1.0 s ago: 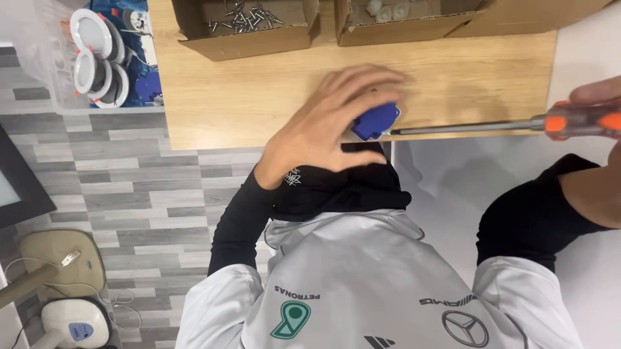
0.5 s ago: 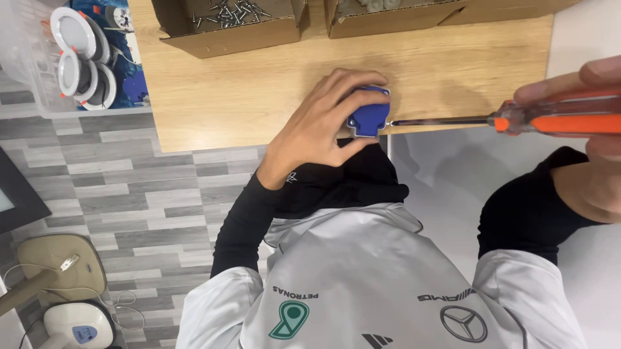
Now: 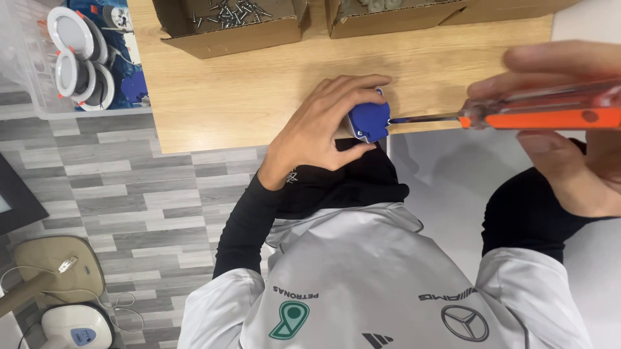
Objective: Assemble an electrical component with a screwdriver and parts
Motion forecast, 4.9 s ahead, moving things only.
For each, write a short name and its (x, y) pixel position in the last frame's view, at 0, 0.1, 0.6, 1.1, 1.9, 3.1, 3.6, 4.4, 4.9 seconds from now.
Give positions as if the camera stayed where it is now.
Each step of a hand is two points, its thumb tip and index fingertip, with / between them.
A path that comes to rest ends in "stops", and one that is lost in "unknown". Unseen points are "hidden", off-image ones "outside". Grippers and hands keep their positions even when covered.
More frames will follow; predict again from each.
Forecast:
orange-handled screwdriver: (505, 116) (501, 112) (498, 113) (499, 122) (495, 119) stops
right hand: (533, 132)/(516, 56) (508, 119)/(505, 69) (477, 131)/(510, 77) (466, 146)/(488, 105) (469, 129)/(441, 124) (496, 129)/(478, 101) (436, 169)/(538, 72) (444, 178)/(526, 88) (442, 160)/(479, 106)

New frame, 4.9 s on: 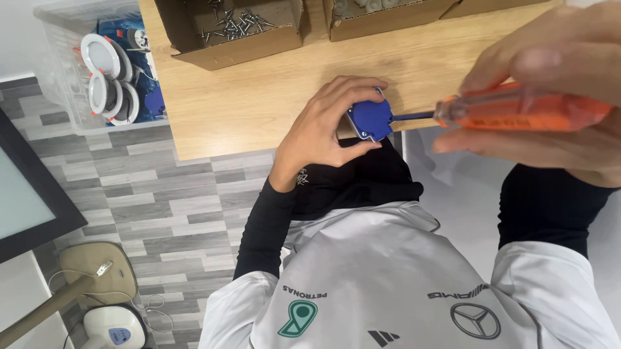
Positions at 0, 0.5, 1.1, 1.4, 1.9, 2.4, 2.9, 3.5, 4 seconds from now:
blue and white electrical component: (371, 117) (370, 117) (370, 119) (368, 120) (367, 114) (366, 113) (357, 107) (354, 101) (379, 91)
orange-handled screwdriver: (488, 111) (487, 119) (481, 120) (480, 106) (556, 78) (542, 22) (440, 60) (413, 76) (416, 69)
left hand: (386, 144)/(382, 103) (387, 144)/(382, 102) (386, 147)/(382, 102) (383, 148)/(380, 103) (380, 138)/(379, 90) (384, 139)/(363, 86) (374, 131)/(352, 75) (367, 120)/(353, 69) (377, 113)/(387, 114)
right hand: (439, 153)/(472, 96) (493, 124)/(463, 100) (508, 110)/(438, 107) (470, 125)/(463, 91) (567, 75)/(562, 63) (600, 34)/(555, 21) (460, 59)/(505, 34) (421, 84)/(437, 63) (402, 113)/(405, 53)

